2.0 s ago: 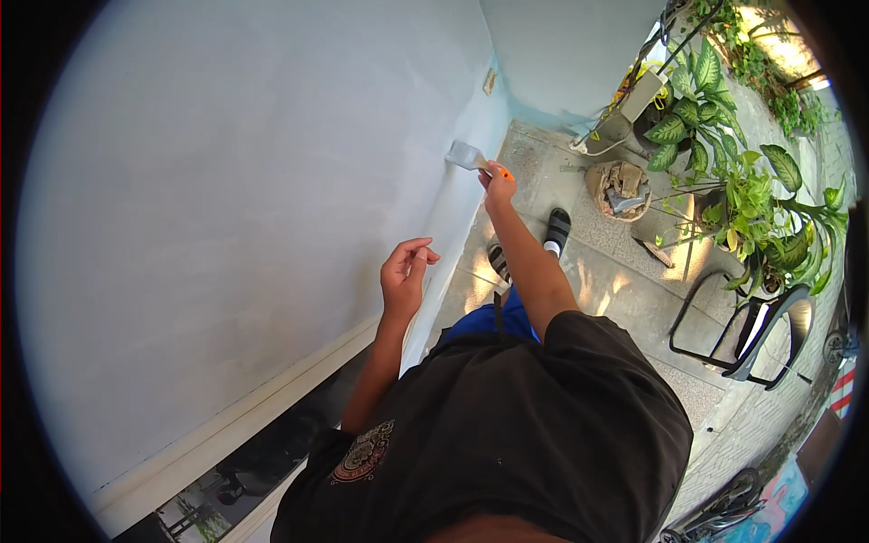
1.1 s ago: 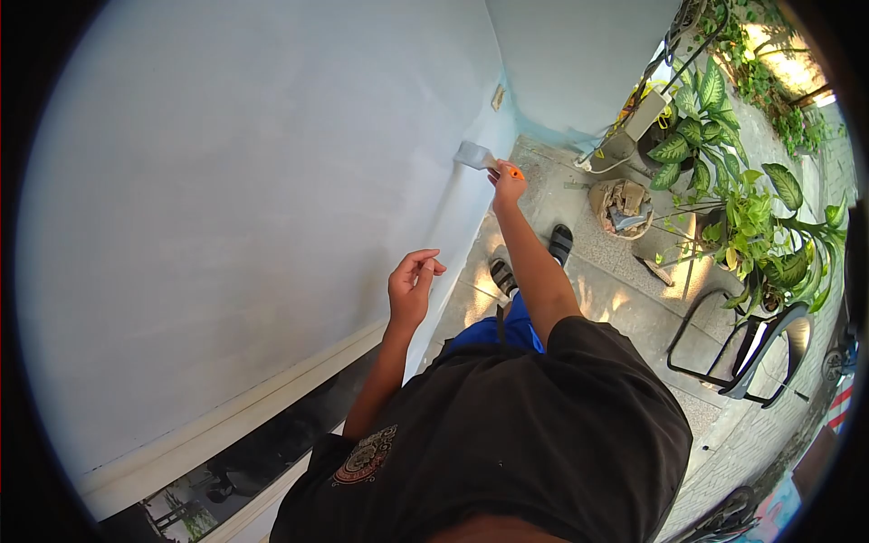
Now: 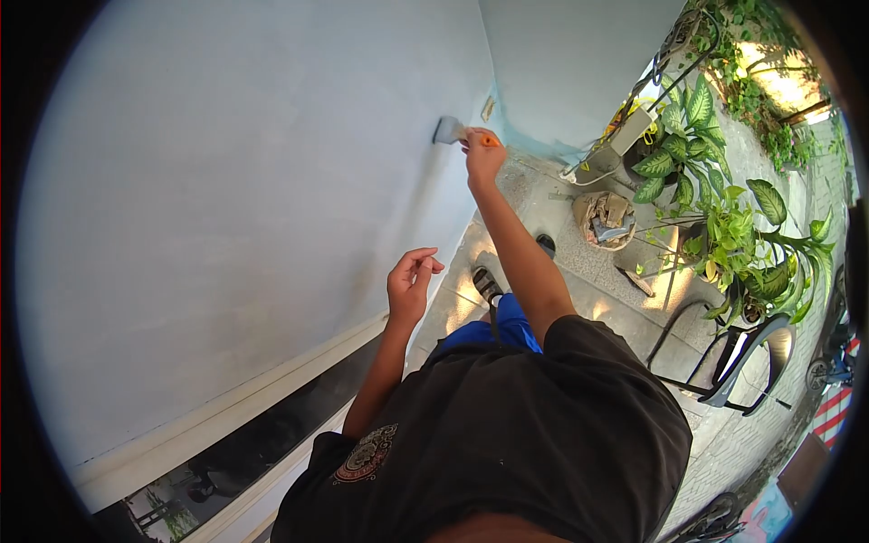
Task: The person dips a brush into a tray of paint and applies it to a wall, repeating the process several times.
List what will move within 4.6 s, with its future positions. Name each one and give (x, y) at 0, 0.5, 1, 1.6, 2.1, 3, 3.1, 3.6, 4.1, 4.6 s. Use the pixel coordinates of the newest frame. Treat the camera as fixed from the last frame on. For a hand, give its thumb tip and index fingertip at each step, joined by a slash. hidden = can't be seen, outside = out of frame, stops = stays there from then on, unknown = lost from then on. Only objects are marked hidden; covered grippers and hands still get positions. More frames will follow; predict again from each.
paintbrush with orange-tipped handle: (460, 133) (444, 134) (428, 148) (471, 184) (437, 114) (462, 115) (460, 126) (455, 143) (460, 128) (465, 135)
left hand: (429, 261)/(434, 252) (425, 258)/(431, 249) (420, 260)/(426, 251) (408, 262)/(414, 254) (408, 258)/(414, 249) (421, 253)/(428, 245) (421, 253)/(427, 245) (423, 252)/(430, 245) (416, 253)/(422, 245) (414, 256)/(420, 248)
right hand: (471, 131)/(472, 132) (464, 139)/(464, 136) (447, 148)/(450, 147) (479, 184)/(479, 184) (469, 126)/(468, 122) (486, 126)/(484, 123) (481, 133)/(480, 130) (468, 142)/(469, 142) (477, 134)/(478, 133) (472, 133)/(473, 133)

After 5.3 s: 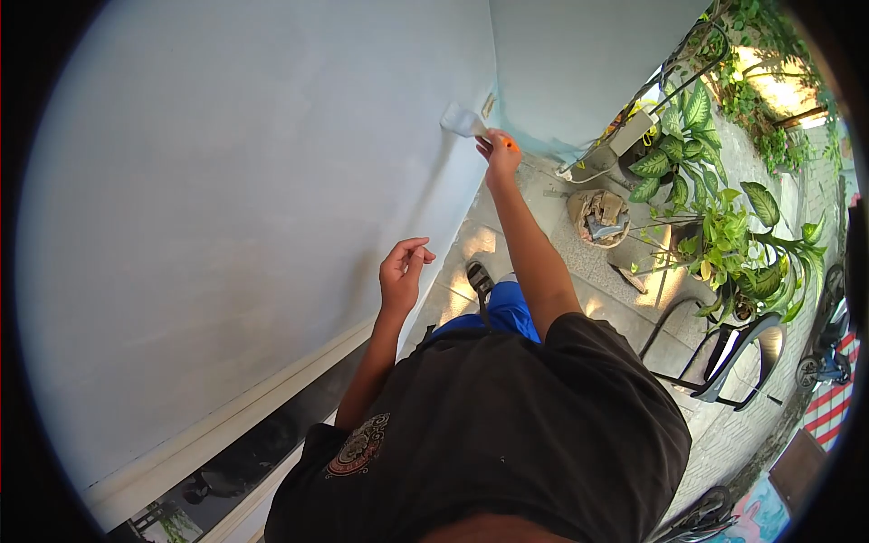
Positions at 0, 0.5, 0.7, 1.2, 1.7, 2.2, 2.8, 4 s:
paintbrush with orange-tipped handle: (477, 128) (452, 42) (448, 100) (451, 139) (455, 153) (427, 116) (465, 180) (452, 124)
right hand: (491, 128)/(493, 127) (494, 59)/(493, 56) (475, 108)/(477, 106) (464, 140)/(464, 141) (471, 156)/(474, 156) (463, 129)/(463, 127) (474, 175)/(476, 176) (468, 123)/(470, 124)

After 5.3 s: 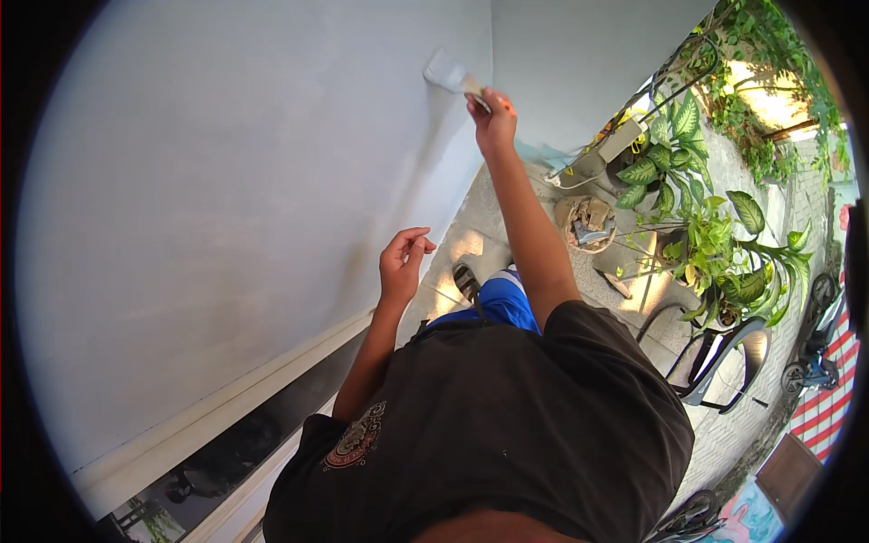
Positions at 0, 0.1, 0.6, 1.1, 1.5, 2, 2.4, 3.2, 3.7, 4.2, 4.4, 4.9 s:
paintbrush with orange-tipped handle: (466, 83) (472, 117) (448, 101) (481, 198) (607, 258) (662, 379) (674, 450) (662, 506) (662, 512) (710, 495) (729, 475) (755, 433)
right hand: (490, 91)/(490, 90) (487, 120)/(488, 119) (477, 113)/(478, 113) (502, 204)/(501, 202) (621, 275)/(621, 271) (669, 393)/(668, 391) (671, 465)/(671, 462) (654, 516)/(652, 514) (655, 521)/(653, 519) (704, 504)/(703, 504) (724, 486)/(723, 485) (754, 443)/(753, 441)

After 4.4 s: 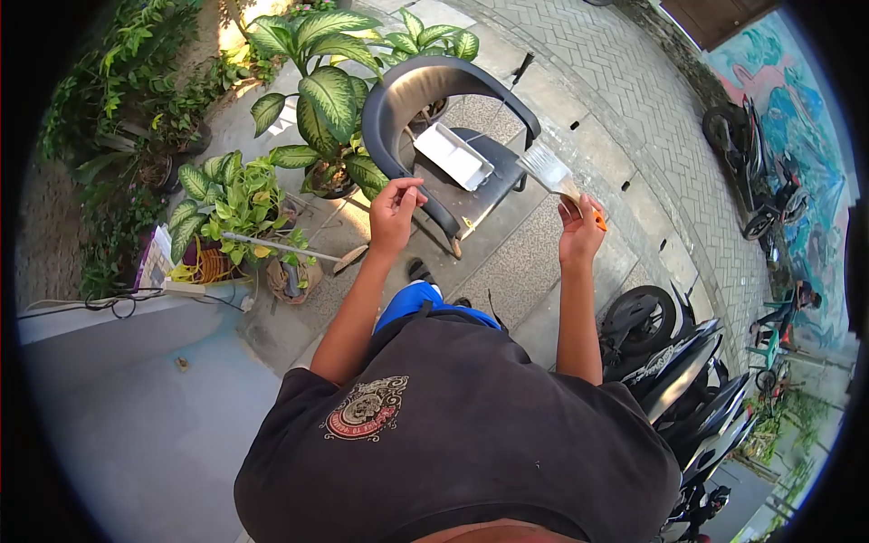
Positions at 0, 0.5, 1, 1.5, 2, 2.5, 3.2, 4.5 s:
paintbrush with orange-tipped handle: (565, 186) (499, 115) (442, 79) (424, 121) (478, 126) (470, 111) (439, 138) (445, 148)
left hand: (414, 190)/(421, 183) (363, 154)/(368, 147) (380, 176)/(378, 170) (404, 251)/(398, 242) (438, 244)/(432, 237) (449, 200)/(421, 204) (431, 199)/(414, 210) (432, 200)/(414, 211)
right hand: (586, 199)/(587, 199) (518, 117)/(519, 116) (460, 68)/(459, 69) (440, 105)/(438, 105) (493, 111)/(491, 111) (470, 103)/(472, 103) (439, 136)/(440, 135) (452, 148)/(448, 148)

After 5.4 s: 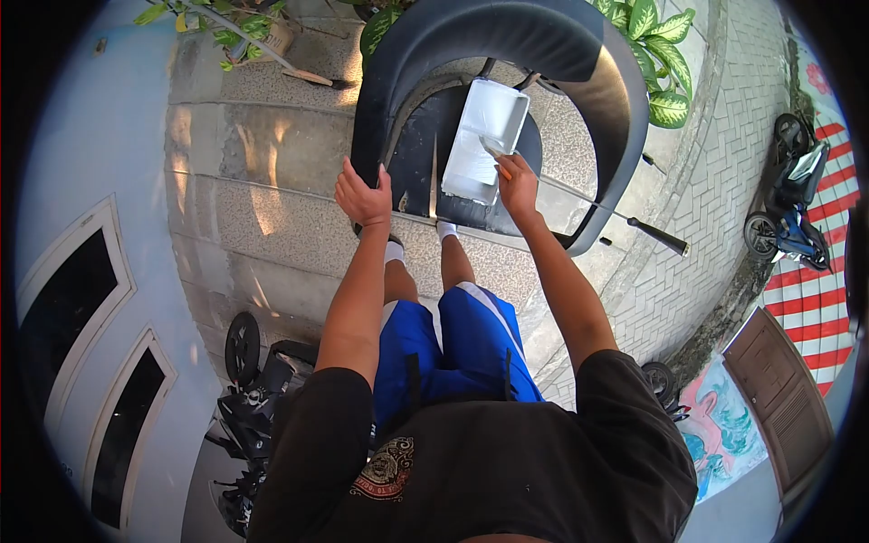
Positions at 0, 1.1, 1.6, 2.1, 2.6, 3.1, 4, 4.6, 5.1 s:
paintbrush with orange-tipped handle: (497, 156) (474, 145) (491, 140) (512, 153) (436, 217) (158, 323) (46, 233) hidden hidden
left hand: (380, 166)/(345, 157) (381, 168)/(347, 158) (381, 169)/(348, 159) (380, 170)/(345, 159) (304, 258)/(298, 238) (175, 385)/(170, 374) (86, 349)/(83, 341) (65, 342)/(62, 334) (38, 297)/(36, 289)
right hand: (499, 167)/(496, 161) (474, 157)/(471, 150) (493, 150)/(491, 144) (529, 163)/(528, 159) (481, 238)/(468, 220) (168, 332)/(162, 318) (43, 229)/(46, 222) unknown

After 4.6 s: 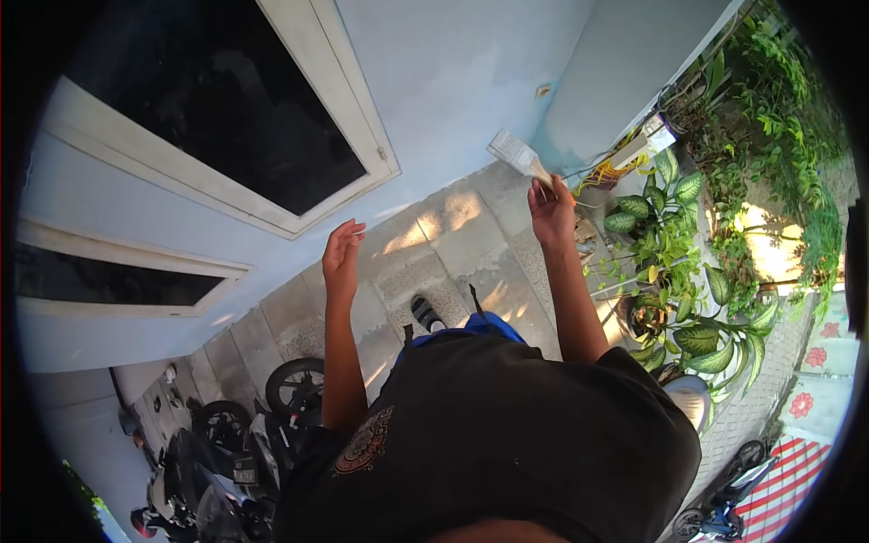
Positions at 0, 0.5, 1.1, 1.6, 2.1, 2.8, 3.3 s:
paintbrush with orange-tipped handle: (534, 164) (525, 136) (502, 76) (493, 111) (508, 65) (513, 55) (485, 85)
left hand: (356, 236)/(356, 221) (394, 136)/(400, 124) (415, 89)/(418, 85) (433, 73)/(438, 72) (437, 78)/(444, 78) stops
right hand: (559, 181)/(552, 176) (546, 147)/(538, 147) (515, 87)/(512, 88) (500, 114)/(500, 117) (520, 76)/(518, 76) (524, 67)/(523, 67) (496, 92)/(494, 93)

